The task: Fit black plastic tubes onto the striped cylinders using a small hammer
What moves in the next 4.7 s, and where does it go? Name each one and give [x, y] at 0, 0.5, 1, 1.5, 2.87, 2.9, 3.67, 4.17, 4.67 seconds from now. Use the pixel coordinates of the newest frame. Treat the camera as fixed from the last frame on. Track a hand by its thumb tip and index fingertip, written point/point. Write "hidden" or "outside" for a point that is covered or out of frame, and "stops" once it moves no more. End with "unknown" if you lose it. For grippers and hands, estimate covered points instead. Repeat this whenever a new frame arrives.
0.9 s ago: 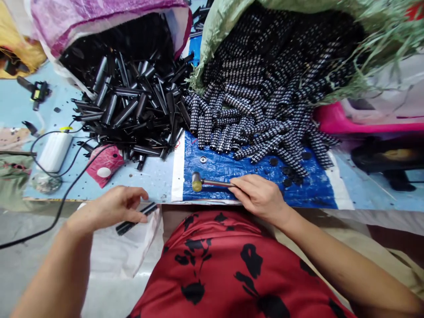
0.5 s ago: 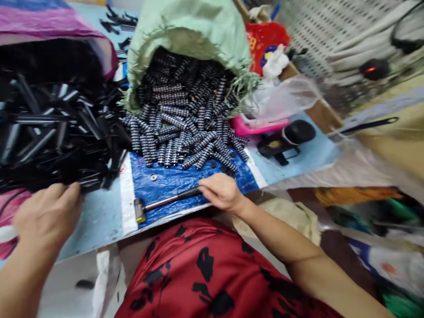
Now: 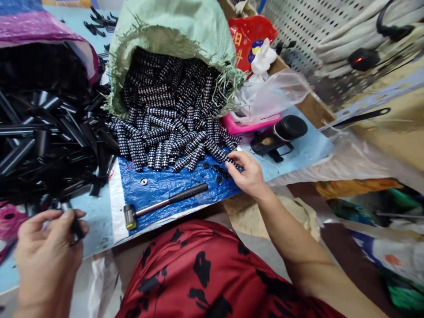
small hammer with yellow tip: [167, 201] [167, 201] [167, 201] [167, 201] [151, 223] [152, 222] [172, 200] stops
black plastic tube: [73, 223] [143, 209] [149, 201] [148, 204] [127, 208] [128, 208] hidden hidden hidden
striped cylinder: [232, 163] [190, 180] [159, 194] [155, 209] hidden hidden hidden hidden hidden
black plastic tube: hidden hidden hidden hidden hidden hidden [77, 198] [110, 210] [151, 199]
striped cylinder: hidden hidden hidden [196, 160] [196, 160] [196, 160] [199, 157] [181, 188] [164, 194]
left hand: [84, 209]/[67, 211] [149, 200]/[144, 197] [166, 200]/[163, 199] [144, 198]/[156, 195] [139, 205]/[126, 204] [137, 206]/[125, 205] [74, 204]/[74, 199] [117, 199]/[113, 196] [166, 200]/[160, 195]
right hand: [226, 163]/[226, 156] [190, 156]/[177, 169] [156, 211]/[155, 168] [155, 239]/[149, 200] [155, 226]/[153, 218] [156, 225]/[154, 219] [199, 171]/[190, 167] [177, 171]/[168, 179] [163, 178]/[150, 182]

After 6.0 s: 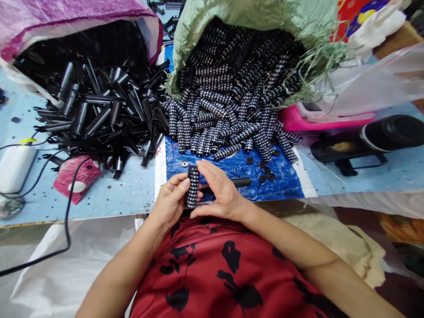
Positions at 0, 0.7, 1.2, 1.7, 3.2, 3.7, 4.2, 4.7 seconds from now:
small hammer with yellow tip: [212, 185] [202, 171] [203, 190] [214, 186] [214, 186] [214, 186] [208, 186] [200, 191]
black plastic tube: [188, 185] [169, 178] [119, 234] hidden hidden hidden hidden hidden
striped cylinder: [193, 187] [151, 215] [117, 238] hidden hidden hidden hidden hidden
black plastic tube: hidden hidden hidden [146, 155] [190, 175] [195, 177] [165, 176] [169, 177]
striped cylinder: [229, 150] [229, 150] [229, 150] [230, 151] [202, 182] [199, 184] hidden hidden
left hand: [191, 180]/[191, 176] [177, 180]/[166, 178] [140, 209]/[135, 203] [151, 167]/[141, 172] [194, 171]/[197, 179] [199, 174]/[199, 171] [171, 177]/[168, 174] [177, 184]/[164, 180]
right hand: [193, 215]/[200, 169] [207, 178]/[203, 172] [207, 194]/[206, 188] [226, 158]/[225, 153] [199, 206]/[209, 163] [195, 202]/[201, 166] [210, 188]/[209, 183] [201, 193]/[195, 186]

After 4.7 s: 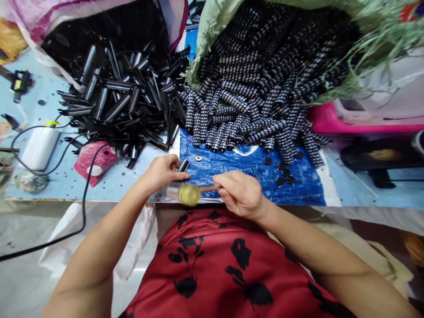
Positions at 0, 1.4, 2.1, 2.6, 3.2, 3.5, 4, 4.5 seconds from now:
small hammer with yellow tip: [217, 186] [244, 175] [244, 175] [244, 175] [244, 175] [244, 175] [244, 175] [228, 166]
black plastic tube: hidden [149, 152] [144, 164] [210, 166] [202, 176] [203, 172] [201, 178] [179, 170]
striped cylinder: hidden [295, 145] [262, 155] [227, 161] [210, 187] [209, 183] [206, 183] hidden
right hand: [215, 189]/[209, 181] [293, 152]/[297, 144] [284, 126]/[255, 140] [240, 145]/[214, 152] [205, 213]/[221, 164] [201, 204]/[216, 163] [202, 210]/[212, 161] [233, 173]/[227, 166]

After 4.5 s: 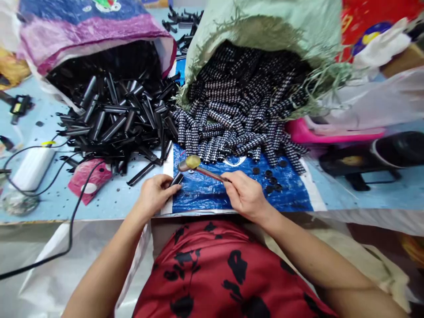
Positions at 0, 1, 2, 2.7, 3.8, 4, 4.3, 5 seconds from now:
small hammer with yellow tip: [219, 178] [224, 187] stops
black plastic tube: [141, 173] [141, 173] [147, 168] [190, 183] [196, 186] [204, 186] [209, 187] [215, 196]
striped cylinder: hidden hidden [243, 136] [196, 175] [188, 193] [198, 193] [195, 195] [210, 202]
left hand: [181, 185]/[175, 184] [138, 176]/[130, 175] [144, 170]/[139, 171] [201, 187]/[193, 182] [195, 192]/[186, 175] [202, 191]/[197, 175] [199, 191]/[193, 177] [211, 204]/[214, 192]
right hand: [224, 184]/[219, 178] [229, 148]/[232, 141] [238, 142]/[238, 134] [202, 195]/[201, 186] [256, 171]/[254, 168] [260, 168]/[257, 168] [249, 166]/[249, 154] [223, 180]/[215, 174]

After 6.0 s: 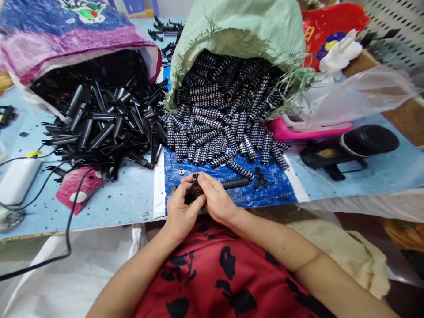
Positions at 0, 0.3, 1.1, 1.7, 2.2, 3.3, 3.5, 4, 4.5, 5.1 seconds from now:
small hammer with yellow tip: [215, 186] [215, 186] [215, 186] [215, 186] [201, 181] [194, 203] [199, 195] [197, 194] [197, 194] hidden
black plastic tube: [191, 193] [170, 191] [178, 190] [181, 199] [164, 190] [150, 198] [121, 248] hidden hidden hidden
striped cylinder: [197, 186] [212, 184] [191, 192] [186, 199] hidden hidden hidden hidden hidden hidden
black plastic tube: hidden hidden hidden hidden hidden hidden hidden [150, 172] [161, 186] [184, 189]
striped cylinder: [239, 169] [239, 169] [239, 169] [239, 169] [239, 169] [239, 169] [239, 169] [237, 166] [226, 176] [193, 184]
left hand: [204, 197]/[199, 190] [175, 186]/[179, 186] [176, 183]/[187, 186] [186, 190]/[188, 189] [170, 193]/[165, 188] [155, 202]/[143, 204] [139, 198]/[137, 192] [155, 174]/[149, 181] [164, 175]/[168, 177] [200, 192]/[194, 192]
right hand: [199, 173]/[186, 182] [215, 160]/[202, 169] [188, 219]/[195, 174] [187, 231]/[186, 180] [205, 187]/[197, 182] [194, 205]/[190, 199] [189, 199]/[191, 196] [236, 170]/[239, 160] [226, 158]/[210, 167] [196, 216]/[200, 170]

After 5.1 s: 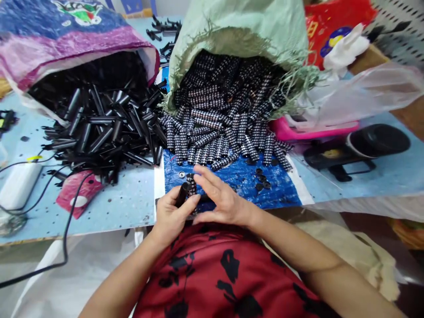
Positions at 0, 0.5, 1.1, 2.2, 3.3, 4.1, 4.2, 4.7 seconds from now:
black plastic tube: [182, 194] [185, 193] [159, 190] hidden hidden hidden hidden hidden
striped cylinder: [191, 190] [187, 201] hidden hidden hidden hidden hidden hidden
black plastic tube: hidden hidden hidden [136, 162] [172, 196] [182, 188] [182, 187] [186, 199]
striped cylinder: [225, 161] [225, 161] [225, 161] [225, 161] [217, 180] [193, 192] [195, 195] [191, 200]
left hand: [198, 197]/[193, 197] [187, 191]/[190, 187] [163, 191]/[161, 188] [138, 174]/[139, 166] [178, 186]/[177, 185] [190, 186]/[192, 190] [180, 183]/[191, 185] [189, 190]/[193, 189]
right hand: [194, 222]/[198, 177] [187, 222]/[189, 186] [206, 198]/[200, 192] [198, 201]/[200, 190] [218, 160]/[203, 170] [195, 216]/[201, 174] [193, 220]/[201, 178] [191, 226]/[193, 182]

